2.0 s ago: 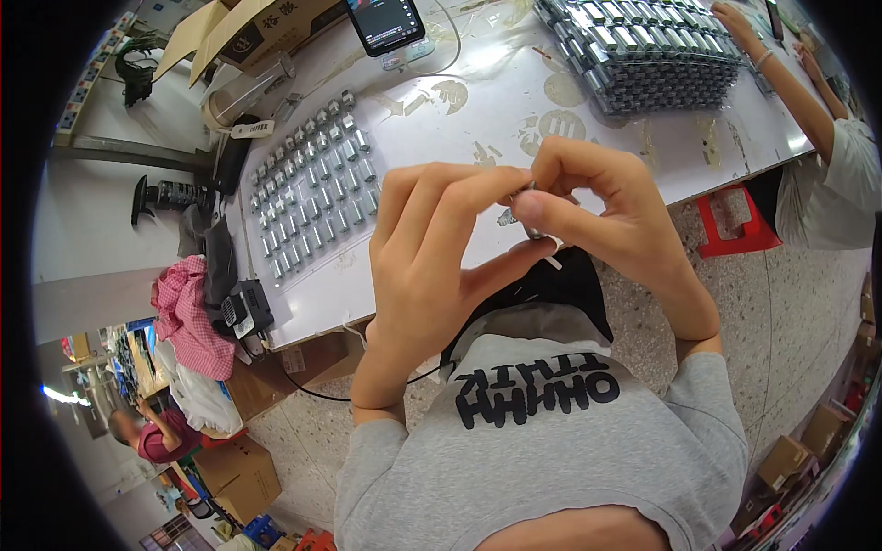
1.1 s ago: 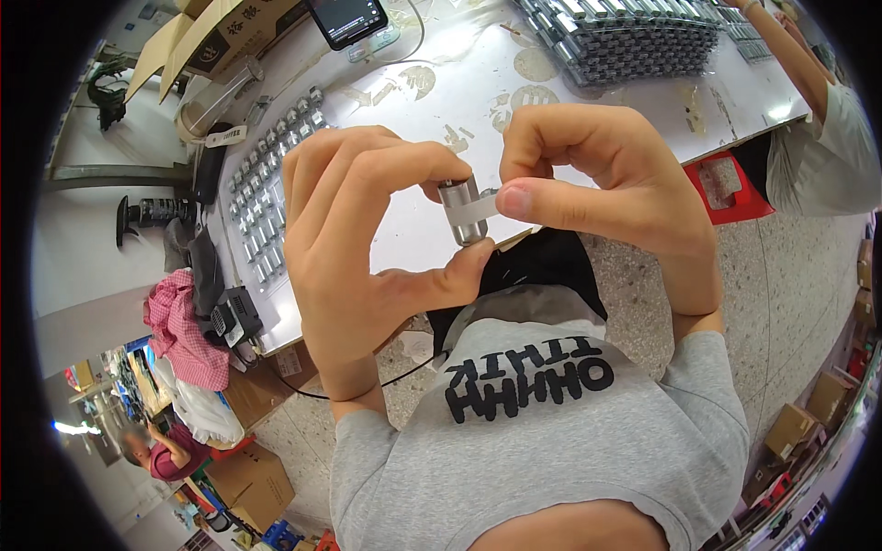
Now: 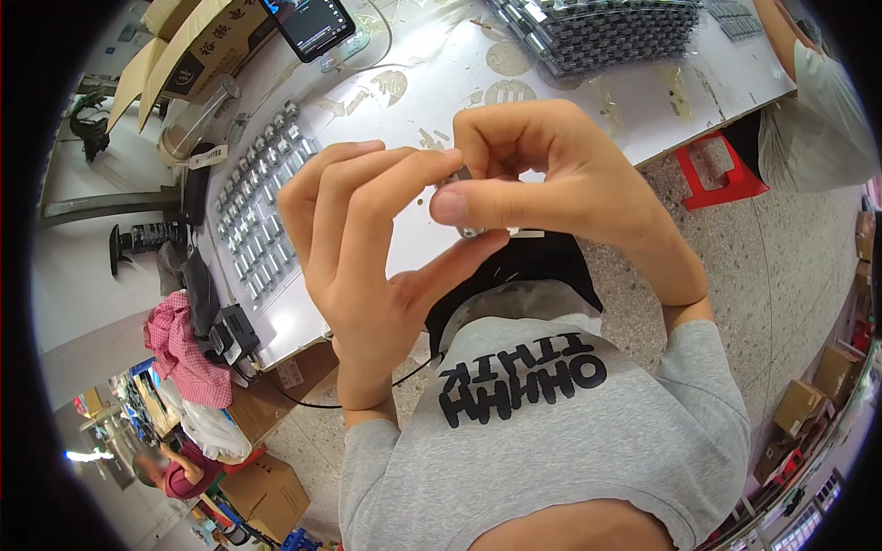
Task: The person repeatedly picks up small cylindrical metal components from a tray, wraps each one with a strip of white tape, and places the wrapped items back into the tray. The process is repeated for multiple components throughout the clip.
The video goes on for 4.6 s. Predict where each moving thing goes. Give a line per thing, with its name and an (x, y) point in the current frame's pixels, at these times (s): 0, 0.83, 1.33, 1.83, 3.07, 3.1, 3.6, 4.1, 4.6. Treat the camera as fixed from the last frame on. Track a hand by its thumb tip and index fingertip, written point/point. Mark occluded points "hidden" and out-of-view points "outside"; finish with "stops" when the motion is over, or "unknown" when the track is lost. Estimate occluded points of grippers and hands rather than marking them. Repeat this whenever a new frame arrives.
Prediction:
small silver metal component: (464, 204) (460, 245) (483, 282) (473, 192) (476, 236) (475, 235) (472, 175) (456, 172) (451, 176)
roll of white tape: (526, 234) (514, 255) hidden hidden hidden hidden hidden (565, 241) (574, 220)
left hand: (490, 237)/(435, 164) (516, 296)/(428, 193) (544, 354)/(448, 225) (499, 235)/(464, 159) (545, 305)/(469, 177) (545, 302)/(468, 175) (500, 195)/(483, 150) (476, 189)/(451, 142) (480, 189)/(450, 146)
right hand: (444, 207)/(482, 217) (506, 244)/(501, 238) (493, 278)/(477, 267) (474, 220)/(506, 206) (516, 230)/(526, 226) (517, 234)/(526, 228) (508, 202)/(522, 200) (507, 192)/(516, 188) (519, 171)/(524, 166)

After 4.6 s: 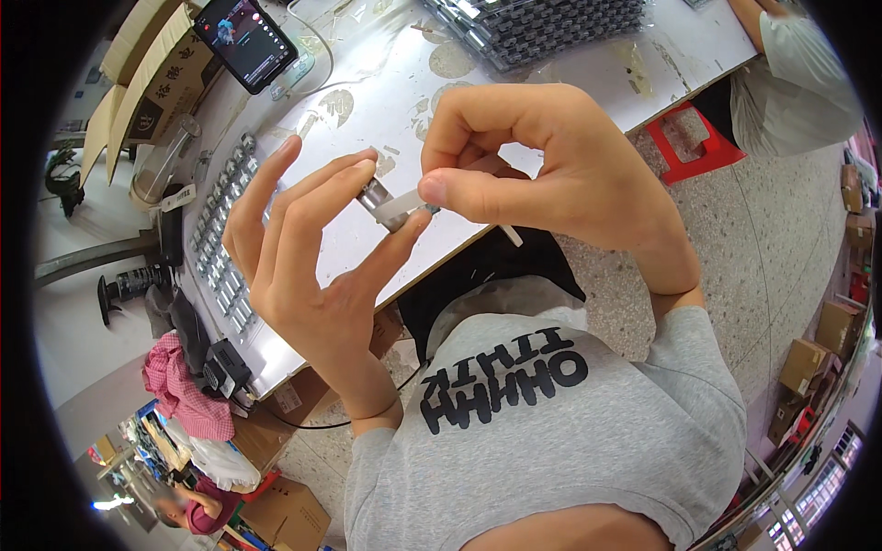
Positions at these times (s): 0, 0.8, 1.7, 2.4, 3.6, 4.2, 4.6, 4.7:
small silver metal component: (383, 204) (383, 264) (358, 236) (348, 234) (405, 194) (370, 184) (368, 203) (375, 208)
roll of white tape: (510, 234) hidden hidden (493, 252) hidden hidden hidden hidden
left hand: (418, 210)/(374, 175) (453, 350)/(362, 195) (374, 313)/(327, 172) (278, 315)/(298, 161) (407, 211)/(388, 162) (375, 203)/(366, 153) (344, 204)/(376, 158) (339, 209)/(378, 158)
right hand: (442, 194)/(453, 184) (404, 242)/(404, 243) (413, 232)/(423, 221) (390, 224)/(384, 233) (440, 205)/(449, 195) (409, 213)/(398, 199) (398, 232)/(399, 224) (441, 219)/(431, 211)

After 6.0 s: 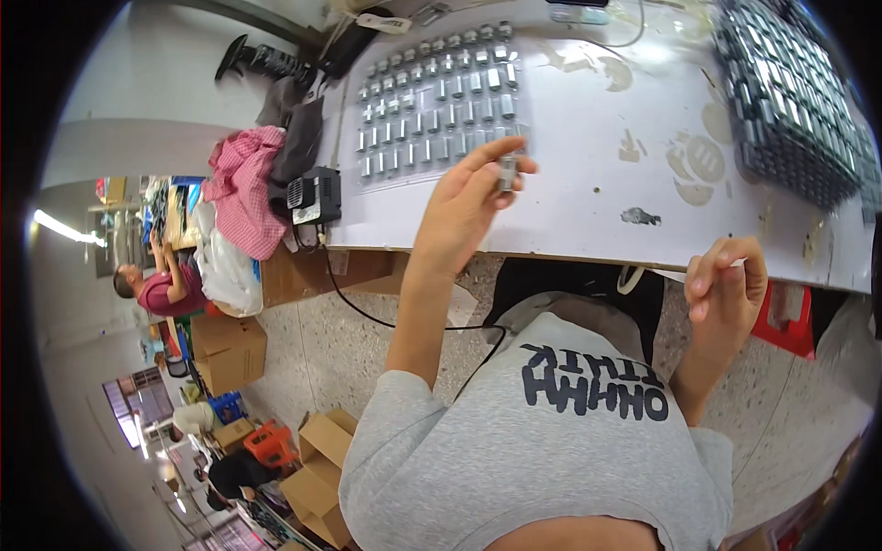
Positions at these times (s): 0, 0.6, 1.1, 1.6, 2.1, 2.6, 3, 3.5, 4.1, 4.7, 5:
small silver metal component: (507, 171) (415, 112) (414, 89) (426, 94) stops
small silver metal component: (441, 90) (441, 90) (441, 90) (441, 90) (441, 90) (441, 90) (441, 90) (441, 90) (441, 90) (455, 101) (510, 147)
roll of white tape: (630, 280) (591, 260) hidden hidden hidden (728, 347) (708, 298) (675, 329) (706, 284) (634, 281) (659, 261)
left hand: (499, 166)/(519, 140) (420, 126)/(408, 102) (420, 92)/(410, 94) (421, 106)/(414, 101) (474, 41)/(475, 28) outside (420, 82)/(413, 56) (551, 25)/(556, 1) (424, 92)/(428, 80) (459, 111)/(453, 89) (506, 163)/(516, 140)
right hand: (736, 257)/(714, 259) (701, 228)/(686, 236) (698, 217)/(683, 222) (705, 211)/(690, 214) (726, 308)/(708, 309) (781, 446)/(775, 440) (804, 350)/(787, 347) (783, 412)/(781, 391) (826, 359)/(814, 357) (805, 335)/(796, 334) (788, 327)/(779, 319)

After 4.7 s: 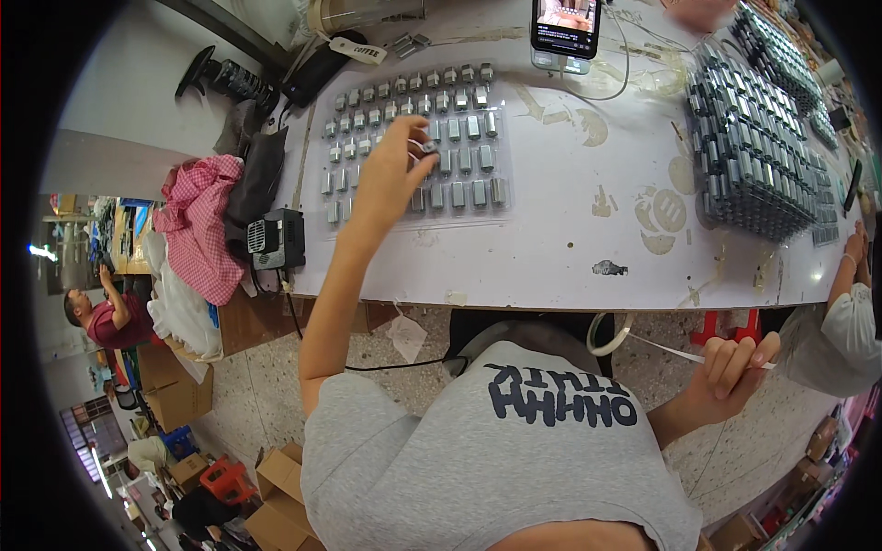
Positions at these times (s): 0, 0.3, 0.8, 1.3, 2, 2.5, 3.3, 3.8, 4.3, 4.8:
small silver metal component: (429, 146) (489, 203) (606, 286) (616, 305) (617, 312) (628, 303) (626, 305) (627, 284) (628, 302) (634, 303)
roll of white tape: (608, 332) (633, 316) (571, 335) hidden hidden hidden hidden (646, 334) (655, 330) (657, 341)
left hand: (434, 158)/(429, 134) (486, 220)/(500, 199) (602, 315)/(611, 255) (614, 346)/(625, 269) (616, 341)/(634, 274) (622, 324)/(638, 269) (629, 337)/(622, 257) (619, 308)/(634, 252) (628, 332)/(641, 266) (637, 339)/(624, 249)
right hand: (762, 368)/(753, 366) (747, 365)/(738, 357) (643, 319)/(645, 324) (643, 313)/(644, 318) (638, 326)/(647, 330) (626, 305)/(639, 307) (634, 305)/(634, 313) (619, 296)/(638, 294) (657, 315)/(651, 319) (656, 316)/(652, 317)

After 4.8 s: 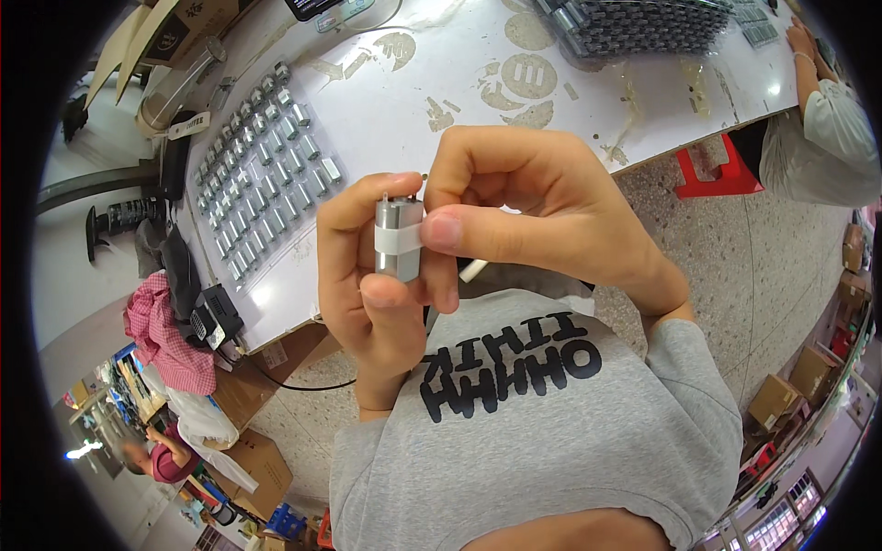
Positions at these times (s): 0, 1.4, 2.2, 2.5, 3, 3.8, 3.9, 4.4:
small silver metal component: (398, 238) (430, 197) (409, 213) (414, 220) (421, 256) (474, 313) (501, 232) (494, 198)
roll of white tape: (473, 269) (574, 206) (578, 203) (583, 200) (585, 199) hidden hidden hidden
left hand: (376, 301)/(393, 170) (438, 217)/(429, 143) (423, 232)/(395, 163) (428, 240)/(394, 170) (461, 274)/(407, 196) (485, 355)/(429, 174) (536, 273)/(456, 173) (493, 219)/(493, 161)
right hand: (436, 240)/(454, 238) (492, 233)/(508, 226) (493, 240)/(524, 235) (498, 230)/(528, 224) (488, 239)/(517, 233) (544, 338)/(500, 313) (533, 273)/(529, 250) (519, 222)/(521, 201)

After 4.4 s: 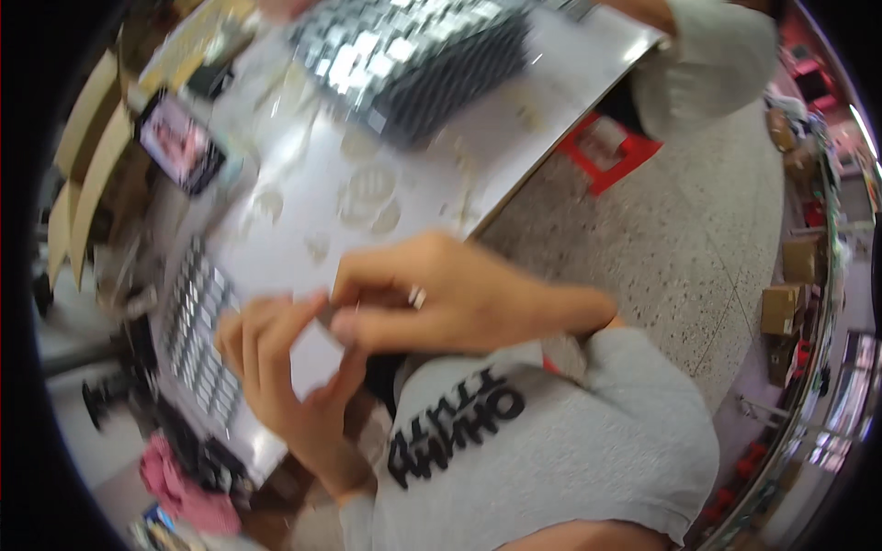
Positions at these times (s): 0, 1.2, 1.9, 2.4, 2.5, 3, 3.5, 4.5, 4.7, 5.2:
small silver metal component: (335, 321) (346, 333) (334, 362) (331, 381) (332, 373) (347, 368) (343, 368) (348, 311) stops
roll of white tape: hidden (393, 273) (380, 302) (390, 313) (391, 311) (400, 299) (409, 288) (381, 323) stops
left hand: (350, 332)/(314, 302) (358, 352)/(316, 312) (387, 375)/(304, 328) (387, 397)/(300, 374) (388, 394)/(302, 366) (410, 365)/(315, 345) (405, 369)/(314, 347) (393, 330)/(315, 278) (376, 331)/(327, 286) (349, 330)/(322, 289)
right hand: (352, 333)/(360, 313) (372, 329)/(384, 322) (357, 348)/(359, 346) (374, 396)/(370, 376) (373, 388)/(368, 370) (384, 346)/(394, 343) (371, 346)/(383, 341) (346, 309)/(367, 309) (381, 323)/(383, 318) (383, 316)/(400, 310)

